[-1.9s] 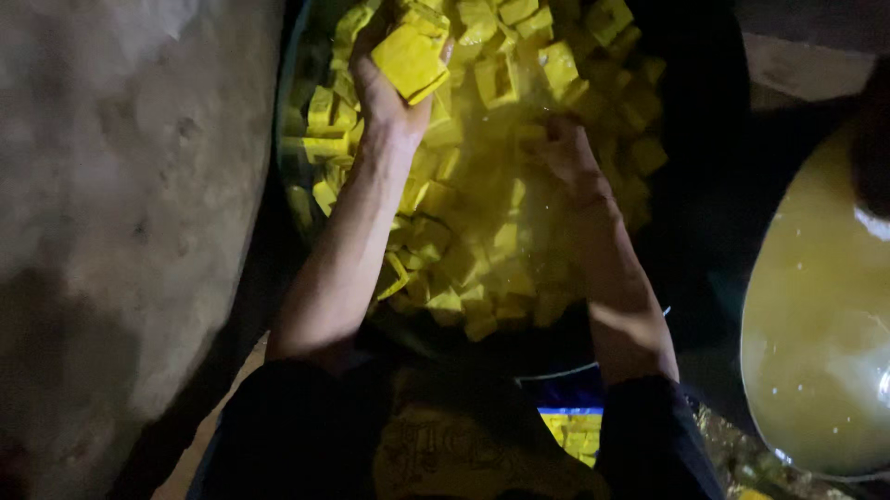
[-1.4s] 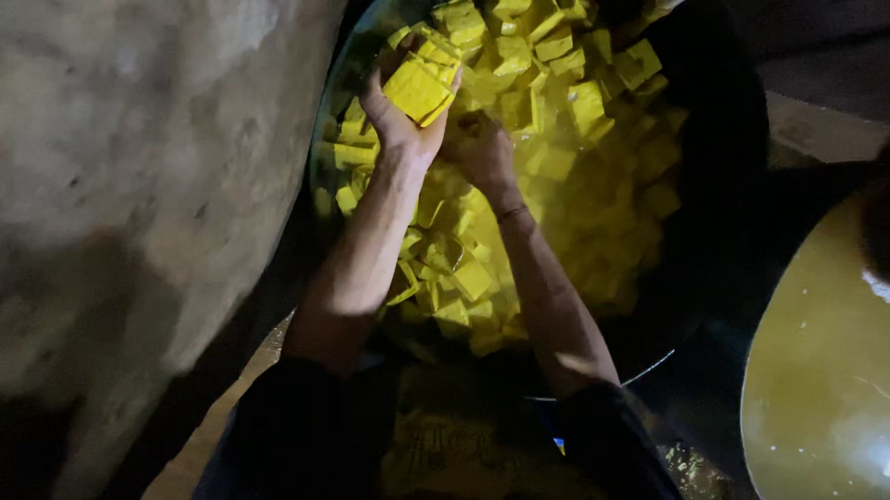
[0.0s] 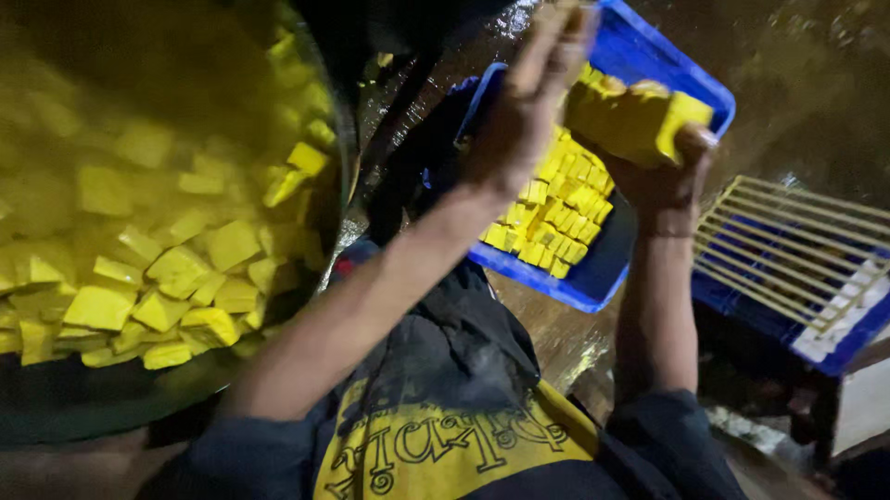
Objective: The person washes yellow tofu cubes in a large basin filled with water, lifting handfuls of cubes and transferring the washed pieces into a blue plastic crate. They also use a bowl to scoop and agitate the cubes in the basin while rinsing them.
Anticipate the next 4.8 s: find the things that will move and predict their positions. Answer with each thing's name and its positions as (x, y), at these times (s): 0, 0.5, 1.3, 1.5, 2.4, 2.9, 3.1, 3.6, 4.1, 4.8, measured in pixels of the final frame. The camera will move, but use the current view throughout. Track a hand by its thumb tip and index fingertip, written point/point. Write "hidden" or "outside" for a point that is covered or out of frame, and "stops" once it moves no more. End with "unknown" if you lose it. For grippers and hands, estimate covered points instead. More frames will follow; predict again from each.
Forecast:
stack of yellow tofu cubes: (637, 119) (580, 152) hidden hidden hidden hidden hidden hidden hidden hidden
stack of yellow tofu cubes: hidden hidden hidden hidden (128, 64) (97, 103) (49, 114) (22, 151) (31, 83) (424, 1)
left hand: (570, 26)/outside (123, 86)/(135, 35) (321, 110)/(307, 71) (263, 75)/(258, 55) (126, 65)/(133, 38) (42, 94)/(45, 52) (37, 88)/(20, 130) outside (16, 105)/outside outside
right hand: (667, 133)/(621, 93) (513, 140)/(536, 130) (302, 42)/(290, 1) outside outside (126, 99)/(90, 77) (245, 151)/(222, 132) (168, 123)/(122, 109) outside (391, 70)/outside

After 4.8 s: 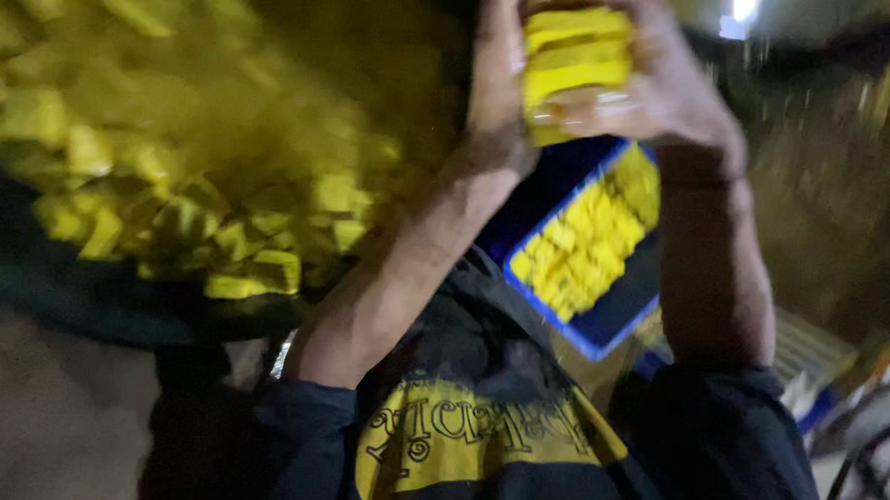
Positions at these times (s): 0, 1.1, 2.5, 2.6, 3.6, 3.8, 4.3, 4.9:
stack of yellow tofu cubes: hidden hidden (212, 27) (198, 1) (95, 17) (58, 36) (59, 58) (179, 25)
right hand: (546, 113)/(551, 13) (631, 155)/(652, 134) outside outside (259, 12)/outside (270, 27)/(279, 10) (195, 59)/(197, 30) (175, 7)/outside

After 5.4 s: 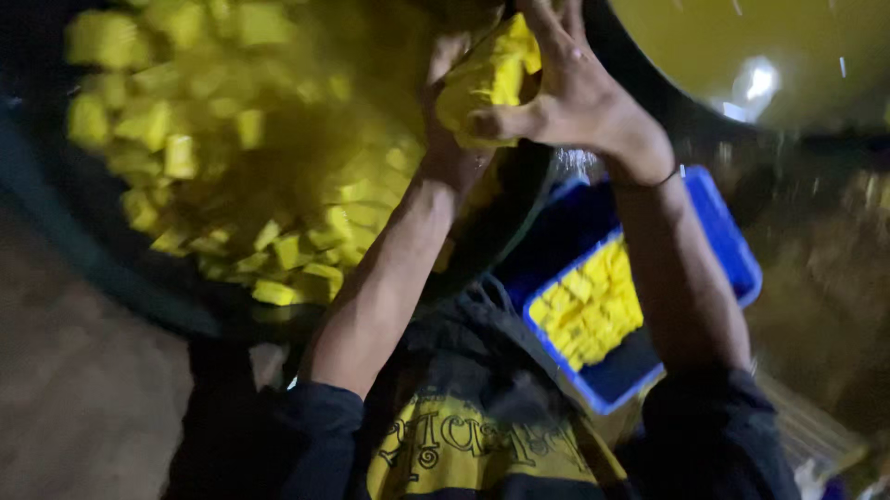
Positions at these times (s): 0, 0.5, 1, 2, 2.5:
stack of yellow tofu cubes: (489, 83) (690, 248) (624, 263) hidden hidden
left hand: (458, 43)/(494, 21) (731, 180)/(715, 148) (468, 78)/(465, 61) (422, 156)/(443, 122) (352, 96)/(354, 87)
right hand: (483, 129)/outside (720, 253)/(698, 232) (588, 229)/(607, 225) (417, 75)/(413, 49) (290, 8)/outside

